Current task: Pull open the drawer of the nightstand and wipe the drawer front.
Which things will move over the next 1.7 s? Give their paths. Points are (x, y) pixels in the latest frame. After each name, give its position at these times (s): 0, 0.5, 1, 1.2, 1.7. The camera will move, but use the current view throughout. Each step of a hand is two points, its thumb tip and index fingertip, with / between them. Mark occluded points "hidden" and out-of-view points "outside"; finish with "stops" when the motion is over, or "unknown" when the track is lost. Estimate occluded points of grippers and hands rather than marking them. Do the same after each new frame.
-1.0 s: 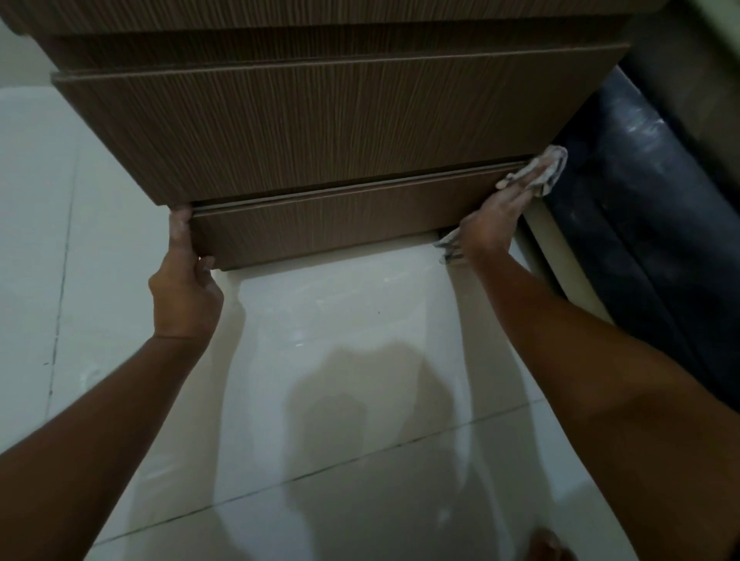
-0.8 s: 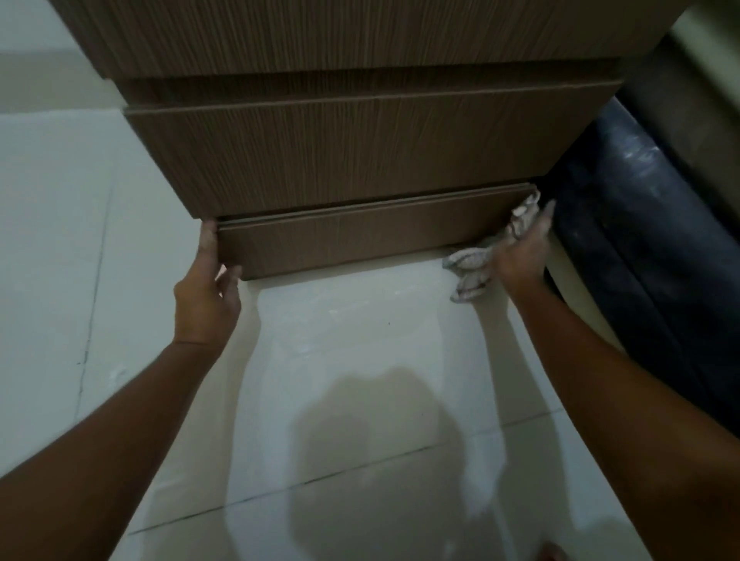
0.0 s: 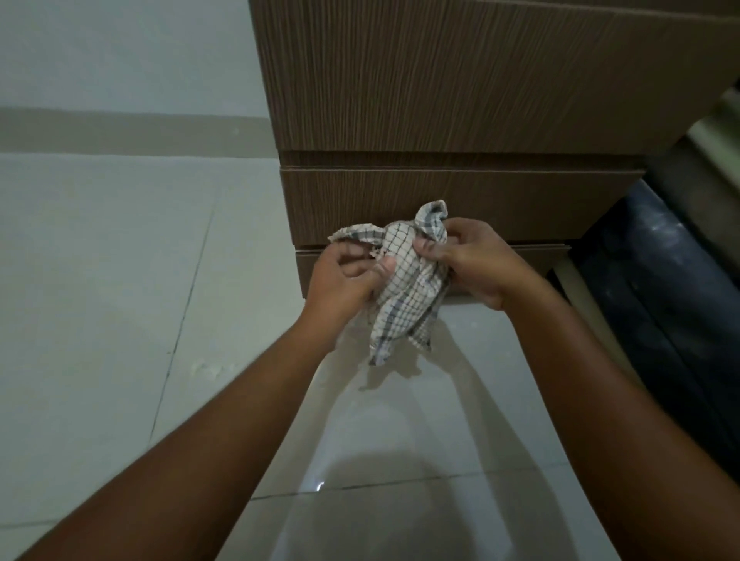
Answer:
white checkered cloth: (405, 275) (412, 290) (480, 237) (673, 83) outside
left hand: (394, 259)/(369, 254) (392, 281)/(395, 251) (457, 204)/(462, 186) (649, 47)/(632, 9) outside
right hand: (414, 247)/(417, 237) (420, 291)/(419, 253) (507, 208)/(501, 194) (689, 41)/(679, 38) outside

